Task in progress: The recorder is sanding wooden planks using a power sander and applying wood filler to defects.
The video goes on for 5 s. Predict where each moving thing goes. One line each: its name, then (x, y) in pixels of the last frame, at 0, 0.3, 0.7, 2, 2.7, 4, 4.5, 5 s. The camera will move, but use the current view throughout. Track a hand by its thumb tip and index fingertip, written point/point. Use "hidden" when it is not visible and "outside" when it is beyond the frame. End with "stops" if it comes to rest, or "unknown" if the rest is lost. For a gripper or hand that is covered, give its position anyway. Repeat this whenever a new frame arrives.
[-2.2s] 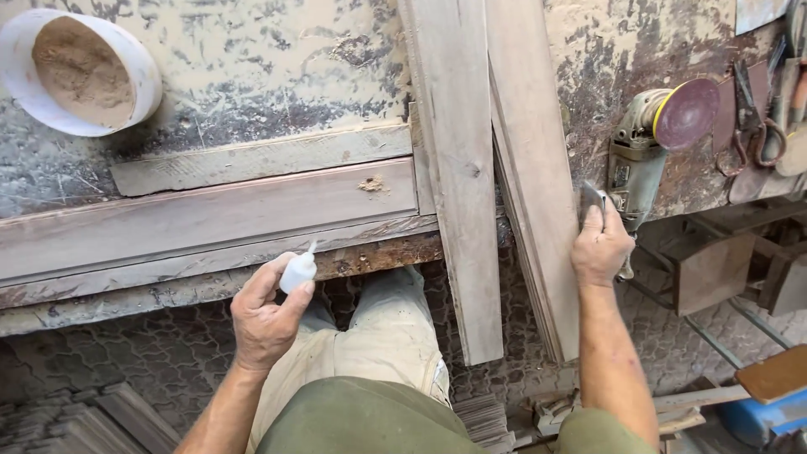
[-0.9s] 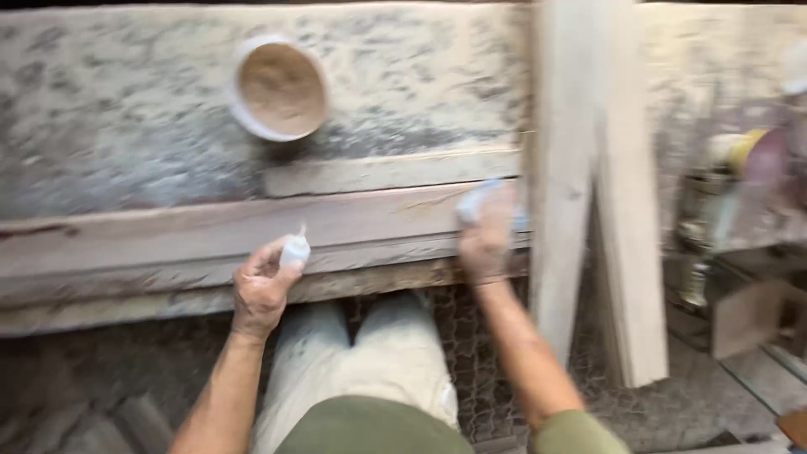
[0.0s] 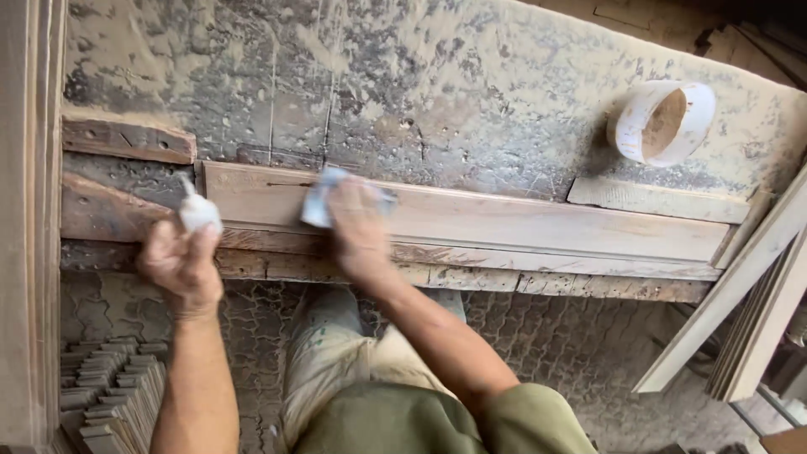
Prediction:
small white glue bottle: (198, 214) (224, 223) (208, 212) (376, 214) (293, 205) (457, 231) (702, 280) (710, 267)
folded blue sandpaper: (335, 199) (313, 208) (233, 199) (565, 185) (546, 182) (782, 266) outside outside
left hand: (211, 226)/(194, 218) (237, 239)/(228, 216) (224, 228)/(212, 213) (385, 219)/(368, 230) (303, 211)/(291, 215) (408, 230)/(404, 209) (627, 281)/(620, 255) (651, 265)/(643, 243)
right hand: (339, 211)/(326, 185) (363, 228)/(345, 203) (303, 202)/(283, 184) (539, 210)/(565, 189) (538, 212)/(563, 189) (578, 218)/(596, 193) (653, 232)/(665, 210) (667, 282)/(666, 270)

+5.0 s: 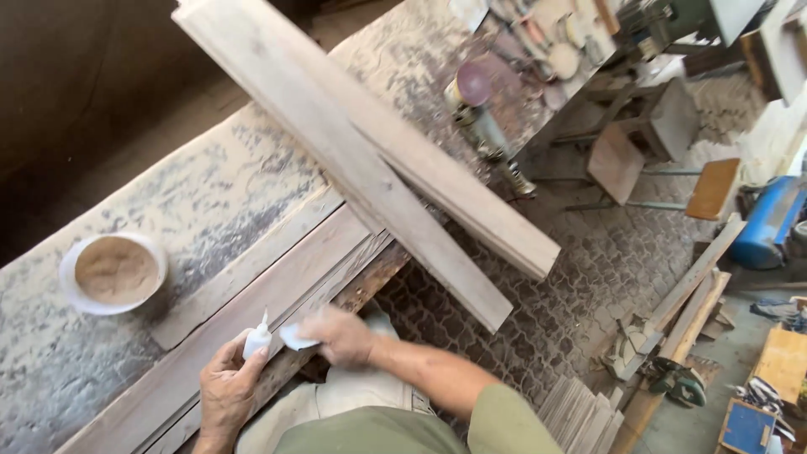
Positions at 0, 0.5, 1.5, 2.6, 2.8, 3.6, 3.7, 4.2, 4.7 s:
small white glue bottle: (257, 342) (363, 265) (545, 101) stops
folded blue sandpaper: (298, 335) (351, 255) (457, 93) stops
power sander with purple and yellow disc: (480, 126) (480, 126) (480, 126) hidden hidden outside outside outside outside
left hand: (262, 356)/(254, 334) (367, 282)/(348, 257) (411, 306)/(386, 292) (401, 389)/(388, 379) outside/(450, 410) outside outside outside outside
right hand: (315, 337)/(291, 337) (505, 146)/(545, 109) (548, 141)/(563, 127) unknown

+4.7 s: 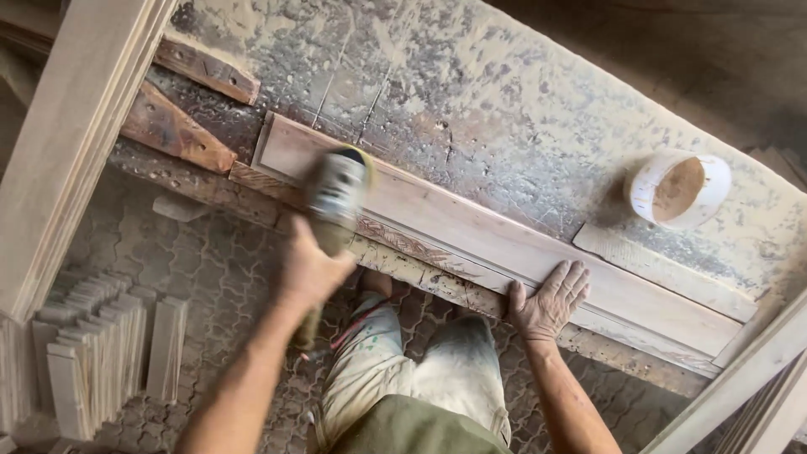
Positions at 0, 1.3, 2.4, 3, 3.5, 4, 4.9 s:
small white glue bottle: outside outside outside outside outside outside (712, 367)
folded blue sandpaper: outside outside outside outside outside outside (645, 325)
power sander with purple and yellow disc: (332, 214) (523, 307) (586, 368) (714, 348) (723, 330) stops
left hand: (350, 259)/(318, 230) (499, 344)/(485, 301) (596, 417)/(598, 365) (587, 383)/(565, 361) (577, 385)/(564, 350) (479, 385)/(461, 346) (645, 408)/(626, 414)
right hand: (508, 282)/(563, 261) (526, 339)/(515, 312) (543, 421)/(549, 414) (688, 432)/(676, 423) outside outside (671, 362)/(677, 357)

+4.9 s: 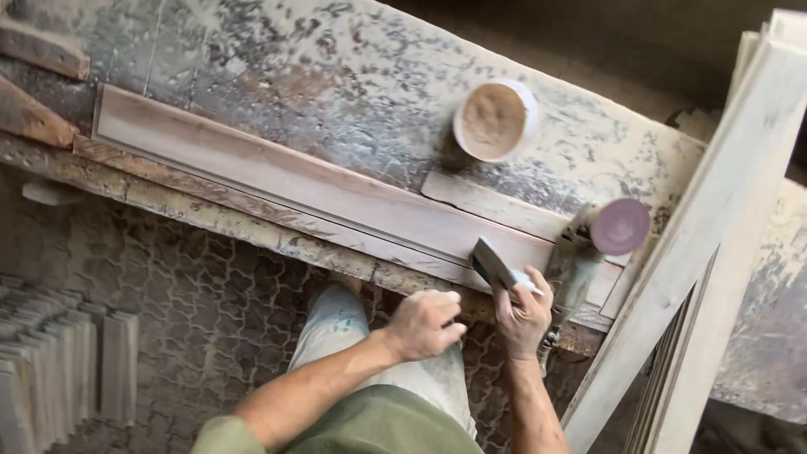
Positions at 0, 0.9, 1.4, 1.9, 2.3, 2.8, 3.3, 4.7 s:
small white glue bottle: (525, 284) (278, 192) (279, 183) (269, 177) (246, 197) (226, 195) (200, 185) (122, 140)
folded blue sandpaper: (494, 265) (493, 229) (493, 229) (493, 229) (493, 229) (493, 229) (485, 231) (228, 173)
left hand: (462, 321)/(447, 329) (284, 192)/(275, 193) (281, 182)/(273, 186) (266, 175)/(264, 180) (245, 192)/(242, 195) (229, 194)/(223, 190) (204, 191)/(193, 175) (115, 147)/(112, 137)
right hand: (505, 289)/(510, 285) (480, 136)/(481, 130) (462, 113)/(456, 112) (312, 161)/(310, 157) (288, 155)/(291, 133) (344, 219)/(356, 171) (468, 240)/(474, 208) (225, 174)/(220, 167)

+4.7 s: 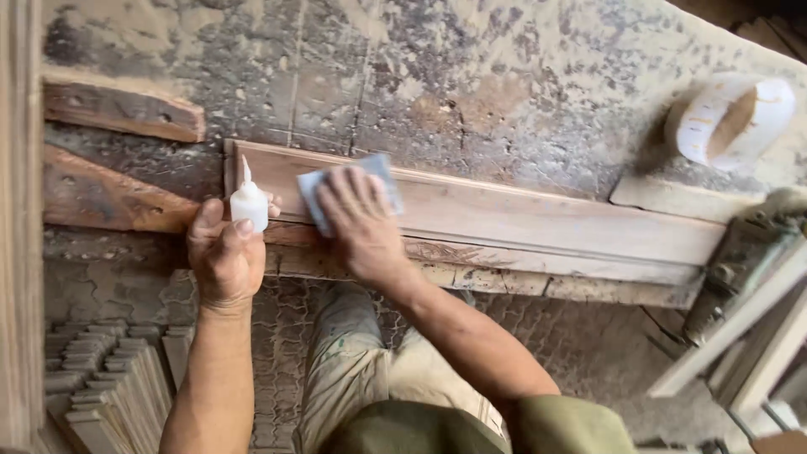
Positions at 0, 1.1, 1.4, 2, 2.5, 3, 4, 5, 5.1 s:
small white glue bottle: (248, 206) (461, 223) (448, 224) (310, 214) (215, 194) (353, 235) (673, 141) (704, 114) (704, 114)
folded blue sandpaper: (349, 193) (593, 224) (594, 224) (589, 215) (595, 210) (508, 240) (732, 203) (699, 182) (736, 147)
power sander with purple and yellow disc: (746, 256) (746, 256) (746, 256) (746, 256) (746, 256) (746, 256) (746, 256) (639, 381) (615, 392)
left hand: (254, 226)/(242, 211) (457, 233)/(445, 244) (446, 233)/(436, 240) (319, 221)/(306, 234) (233, 201)/(222, 197) (329, 249)/(325, 217) (629, 147)/(646, 117) (678, 196)/(680, 190) (710, 175)/(700, 169)
right hand: (356, 199)/(351, 194) (565, 238)/(584, 209) (566, 238)/(583, 210) (561, 229)/(578, 200) (565, 224)/(585, 194) (491, 250)/(510, 229) (716, 222)/(739, 211) (633, 389)/(601, 346) (604, 404)/(587, 363)

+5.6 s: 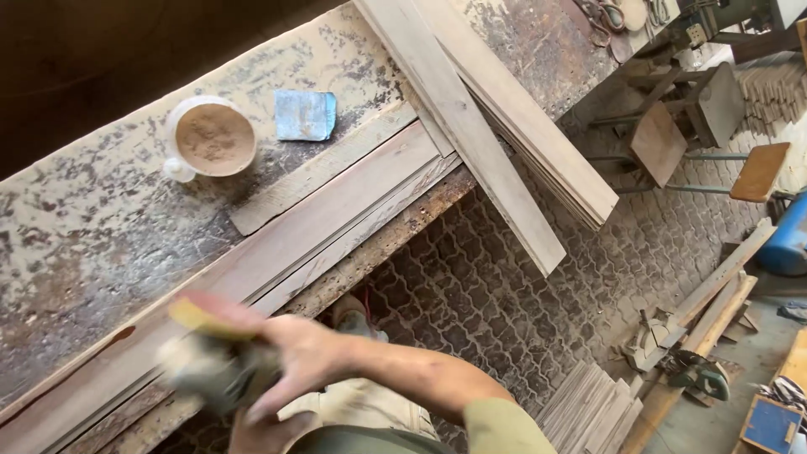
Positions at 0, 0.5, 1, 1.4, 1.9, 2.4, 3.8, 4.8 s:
power sander with purple and yellow disc: (221, 368) outside (277, 341) (368, 238) (385, 207) (373, 212) (293, 310) (185, 331)
right hand: (258, 416)/(219, 329) outside/(191, 434) (385, 369)/(347, 342) (456, 170)/(470, 117) (452, 172)/(462, 125) (451, 172)/(461, 125) (456, 165)/(468, 117) (355, 214)/(361, 162)

